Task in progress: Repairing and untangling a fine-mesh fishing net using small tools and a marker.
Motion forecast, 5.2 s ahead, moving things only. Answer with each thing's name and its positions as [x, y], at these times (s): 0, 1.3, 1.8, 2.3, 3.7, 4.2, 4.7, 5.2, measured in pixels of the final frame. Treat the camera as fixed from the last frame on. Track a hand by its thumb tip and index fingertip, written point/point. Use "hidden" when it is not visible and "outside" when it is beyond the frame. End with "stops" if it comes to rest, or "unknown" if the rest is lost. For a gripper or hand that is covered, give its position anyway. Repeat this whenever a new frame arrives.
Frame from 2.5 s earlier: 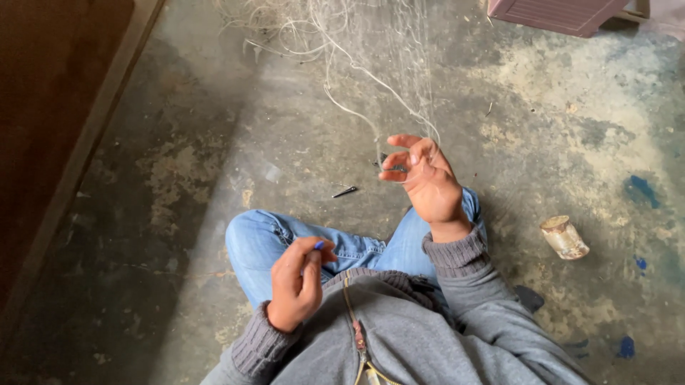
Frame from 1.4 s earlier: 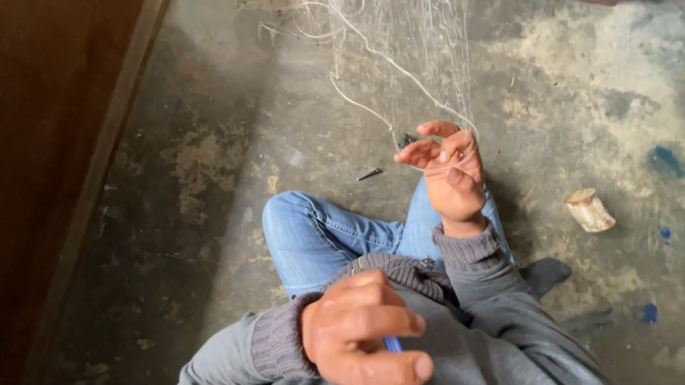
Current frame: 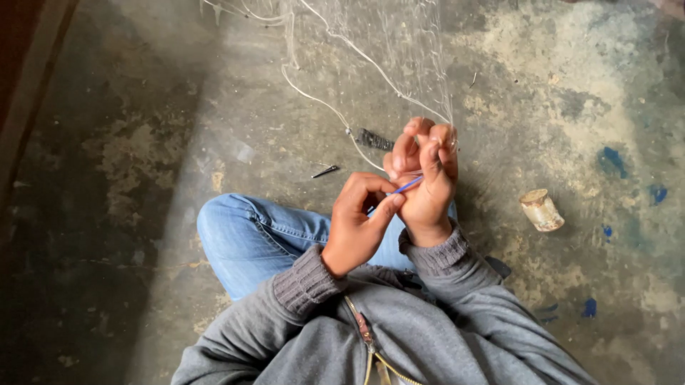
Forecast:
fine-mesh fishing net with white edge cord: [391, 62] [393, 26] [402, 11] [404, 7] [361, 32] [357, 42] [356, 42] [359, 34]
blue pen: [400, 189] [418, 184] [437, 175] [439, 181] [406, 172] [401, 171] [397, 173] [393, 194]
metal nail clipper: [325, 171] [325, 171] [325, 171] hidden [375, 173] [366, 165] [364, 165] [334, 162]
left hand: [399, 195]/[394, 189] [329, 167]/[330, 152] [332, 186]/[327, 168] [331, 178]/[333, 172] [358, 174]/[384, 176] [353, 167]/[379, 170] [355, 169]/[375, 170] [340, 172]/[334, 167]
right hand: [437, 142]/[431, 148] [492, 149]/[465, 131] [509, 146]/[472, 127] [512, 154]/[467, 145] [452, 179]/[392, 163] [444, 186]/[383, 171] [441, 185]/[379, 173] [449, 163]/[388, 164]

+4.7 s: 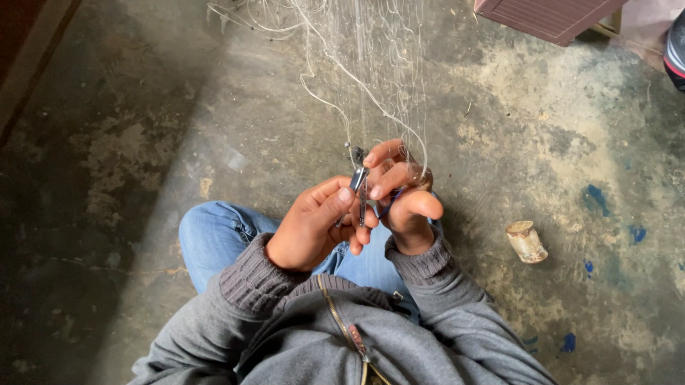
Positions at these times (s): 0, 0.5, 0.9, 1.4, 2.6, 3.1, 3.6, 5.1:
fine-mesh fishing net with white edge cord: [362, 66] [365, 58] [361, 33] outside [238, 12] [232, 41] [224, 44] [236, 7]
blue pen: [392, 198] [386, 218] [384, 218] [354, 192] [143, 196] [128, 197] [150, 206] [171, 155]
metal nail clipper: [360, 186] [329, 179] [320, 203] hidden [323, 212] stops
left hand: [350, 190]/[370, 192] [334, 190]/[329, 184] [323, 207]/[312, 198] [352, 204]/[355, 201] [145, 184]/[163, 173] [140, 182]/[148, 167] [171, 192]/[177, 179] [173, 147]/[195, 148]
right hand: [435, 214]/[374, 195] [444, 192]/[384, 187] [451, 158]/[401, 159] [375, 134]/[363, 155] [411, 146]/[399, 142] [424, 139]/[412, 140] [346, 141]/[338, 138] [438, 144]/[432, 144]

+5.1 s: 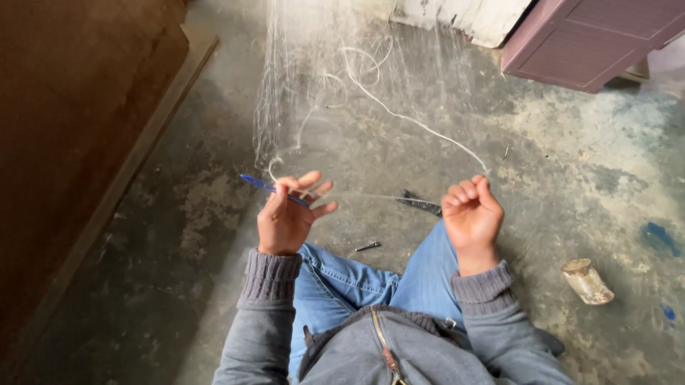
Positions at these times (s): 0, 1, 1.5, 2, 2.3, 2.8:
fine-mesh fishing net with white edge cord: [326, 86] [305, 32] [345, 15] outside outside [278, 43]
blue pen: [274, 190] [191, 178] [249, 192] [219, 170] [216, 182] [96, 201]
left hand: [275, 185]/[291, 185] [207, 170]/[212, 176] [261, 187]/[264, 192] [241, 171]/[246, 170] [233, 175]/[243, 175] [120, 184]/[133, 186]
right hand: [485, 179]/[479, 180] [457, 139]/[457, 140] [500, 185]/[509, 179] [513, 136]/[528, 143] [527, 110]/[515, 112] [525, 193]/[525, 183]

